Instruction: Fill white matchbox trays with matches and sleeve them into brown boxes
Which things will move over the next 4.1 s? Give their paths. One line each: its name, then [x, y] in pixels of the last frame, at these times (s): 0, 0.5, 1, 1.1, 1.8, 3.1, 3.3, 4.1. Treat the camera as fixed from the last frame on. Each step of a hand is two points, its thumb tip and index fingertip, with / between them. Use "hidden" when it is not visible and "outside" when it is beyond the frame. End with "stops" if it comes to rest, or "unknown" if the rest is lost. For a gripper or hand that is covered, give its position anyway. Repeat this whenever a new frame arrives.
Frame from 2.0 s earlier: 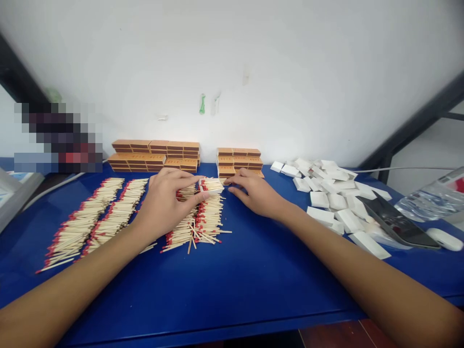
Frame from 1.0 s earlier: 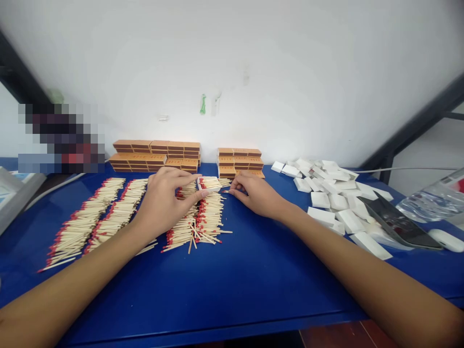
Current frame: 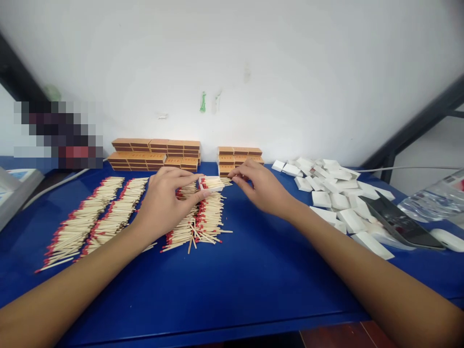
right hand: [235, 178]/[230, 181] [233, 189]/[227, 189] [235, 187]/[235, 191] [235, 184]/[236, 187] [232, 177]/[228, 182] [235, 179]/[237, 183] [226, 187]/[229, 191] [232, 188]/[223, 184]

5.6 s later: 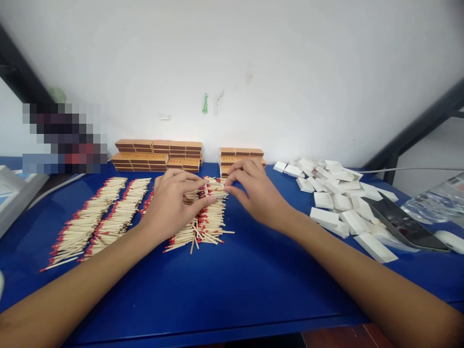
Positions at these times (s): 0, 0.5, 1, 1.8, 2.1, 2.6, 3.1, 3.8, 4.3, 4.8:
white matchbox tray: [217, 189] [209, 181] [207, 179] [209, 181] [209, 181] [211, 186] [215, 190] stops
left hand: [217, 198]/[211, 185] [210, 187]/[202, 178] [207, 185]/[200, 175] [210, 187]/[202, 178] [211, 188]/[204, 179] [211, 193]/[205, 182] [214, 198]/[207, 186] stops
right hand: [227, 186]/[227, 189] [238, 175]/[230, 176] [234, 186]/[227, 185] [235, 189]/[236, 191] [234, 190]/[235, 191] [235, 190]/[237, 193] [235, 189]/[238, 192] [239, 188]/[241, 191] [236, 192]/[238, 195] [236, 186]/[238, 191]

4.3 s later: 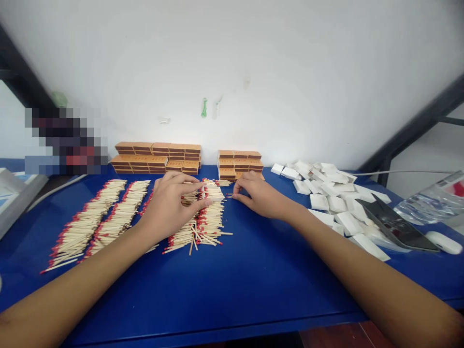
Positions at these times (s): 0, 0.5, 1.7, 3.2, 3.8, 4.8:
left hand: [212, 200]/[207, 187] [213, 201]/[209, 189] [221, 201]/[218, 186] [214, 194]/[216, 189] [214, 194]/[215, 189] [210, 191]/[213, 191]
right hand: [234, 194]/[237, 197] [234, 188]/[236, 193] [221, 179]/[218, 187] [220, 184]/[218, 189] [219, 185]/[215, 192] [217, 187]/[211, 193]

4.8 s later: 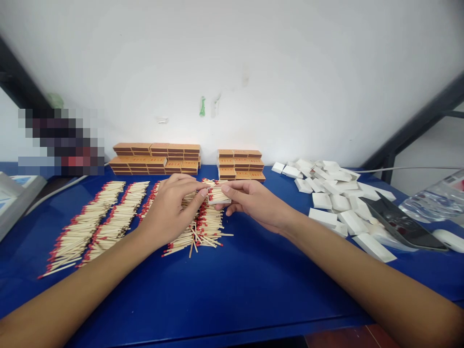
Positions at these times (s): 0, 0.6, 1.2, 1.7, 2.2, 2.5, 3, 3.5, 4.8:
left hand: [208, 192]/[212, 192] [215, 199]/[215, 186] [216, 201]/[211, 188] [214, 200]/[211, 186] [213, 200]/[210, 187] [214, 200]/[211, 187] [215, 202]/[211, 186] [217, 204]/[214, 189] [213, 199]/[210, 184]
right hand: [215, 188]/[210, 194] [216, 191]/[207, 190] [222, 185]/[210, 186] [224, 187]/[211, 183] [222, 185]/[210, 185] [220, 192]/[209, 188] [219, 193]/[208, 189] [215, 191]/[210, 194] [218, 205]/[216, 191]

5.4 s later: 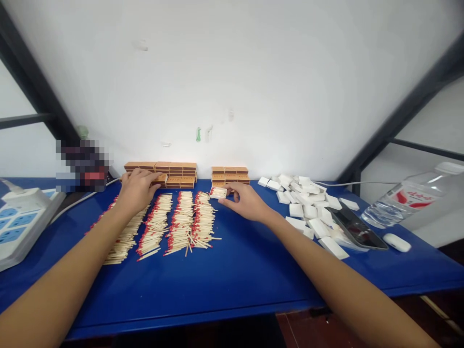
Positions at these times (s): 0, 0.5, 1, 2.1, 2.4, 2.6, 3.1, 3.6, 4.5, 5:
white matchbox tray: [218, 193] [219, 194] [221, 189] [216, 190] [214, 194] [214, 198] [214, 197] [214, 202] hidden hidden
brown matchbox sleeve: [160, 178] [161, 178] [181, 184] [198, 196] [197, 195] [197, 196] [196, 197] [201, 201] [215, 210] [216, 209]
left hand: [160, 184]/[164, 177] [164, 183]/[165, 178] [188, 191]/[182, 180] [202, 202]/[198, 190] [200, 202]/[197, 189] [200, 202]/[197, 189] [201, 205]/[198, 193] [204, 209]/[203, 195] [218, 221]/[215, 199] [219, 221]/[215, 198]
right hand: [220, 200]/[222, 193] [221, 201]/[222, 195] [221, 195]/[227, 193] [217, 197]/[220, 189] [214, 202]/[216, 193] [214, 204]/[214, 196] [215, 203]/[214, 193] [214, 196]/[212, 198] [223, 189]/[209, 187] unknown

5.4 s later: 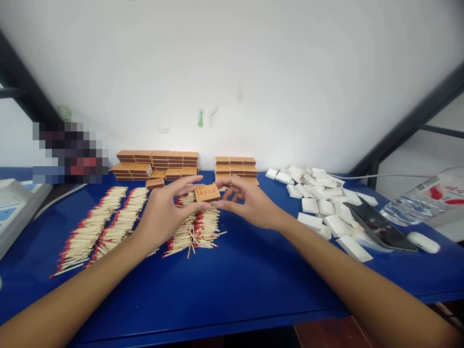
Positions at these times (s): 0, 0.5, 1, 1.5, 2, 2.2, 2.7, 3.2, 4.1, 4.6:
brown matchbox sleeve: [207, 193] [242, 176] [239, 178] stops
brown matchbox sleeve: [154, 183] [154, 183] [154, 183] [155, 182] [156, 177] [157, 175] [158, 173] [158, 174] [160, 173] [160, 171]
left hand: [212, 204]/[203, 179] [206, 197]/[200, 180] [204, 196]/[200, 186] [159, 178]/[156, 173] unknown
right hand: [215, 205]/[212, 189] [245, 182]/[246, 174] [242, 184]/[244, 177] [242, 178]/[246, 175] [245, 175]/[247, 174] [246, 174]/[247, 174] [247, 174]/[247, 176] [246, 175]/[247, 179] [246, 175]/[247, 180] [244, 176]/[247, 183]

